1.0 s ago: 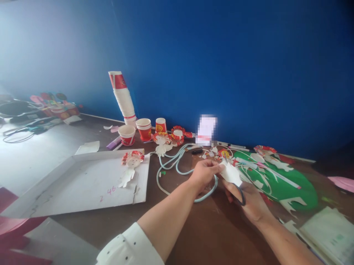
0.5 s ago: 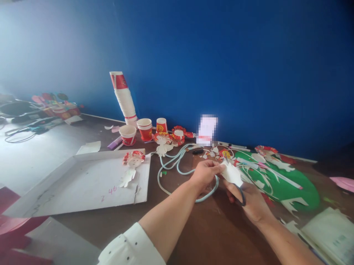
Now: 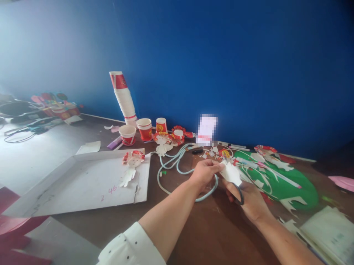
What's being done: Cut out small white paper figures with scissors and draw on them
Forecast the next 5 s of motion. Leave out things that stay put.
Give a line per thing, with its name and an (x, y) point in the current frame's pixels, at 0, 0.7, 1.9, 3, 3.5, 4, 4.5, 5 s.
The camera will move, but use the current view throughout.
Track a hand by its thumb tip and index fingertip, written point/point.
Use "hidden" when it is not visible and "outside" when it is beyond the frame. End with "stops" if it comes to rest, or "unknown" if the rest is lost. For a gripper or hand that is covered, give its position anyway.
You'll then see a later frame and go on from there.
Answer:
white paper figure cutout: (231, 173) (230, 173) (230, 173) (222, 174) stops
right hand: (223, 183)/(231, 195) (223, 181)/(231, 195) (224, 181)/(233, 197) (227, 184)/(230, 189) (227, 185)/(227, 185) (229, 187)/(225, 182) stops

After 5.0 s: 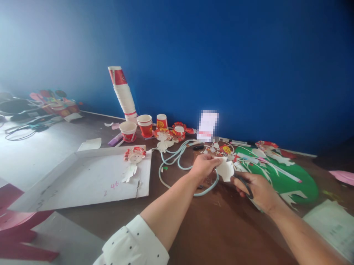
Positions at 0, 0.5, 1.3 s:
right hand: (230, 181)/(226, 177) (231, 179)/(229, 182) (229, 177)/(235, 189)

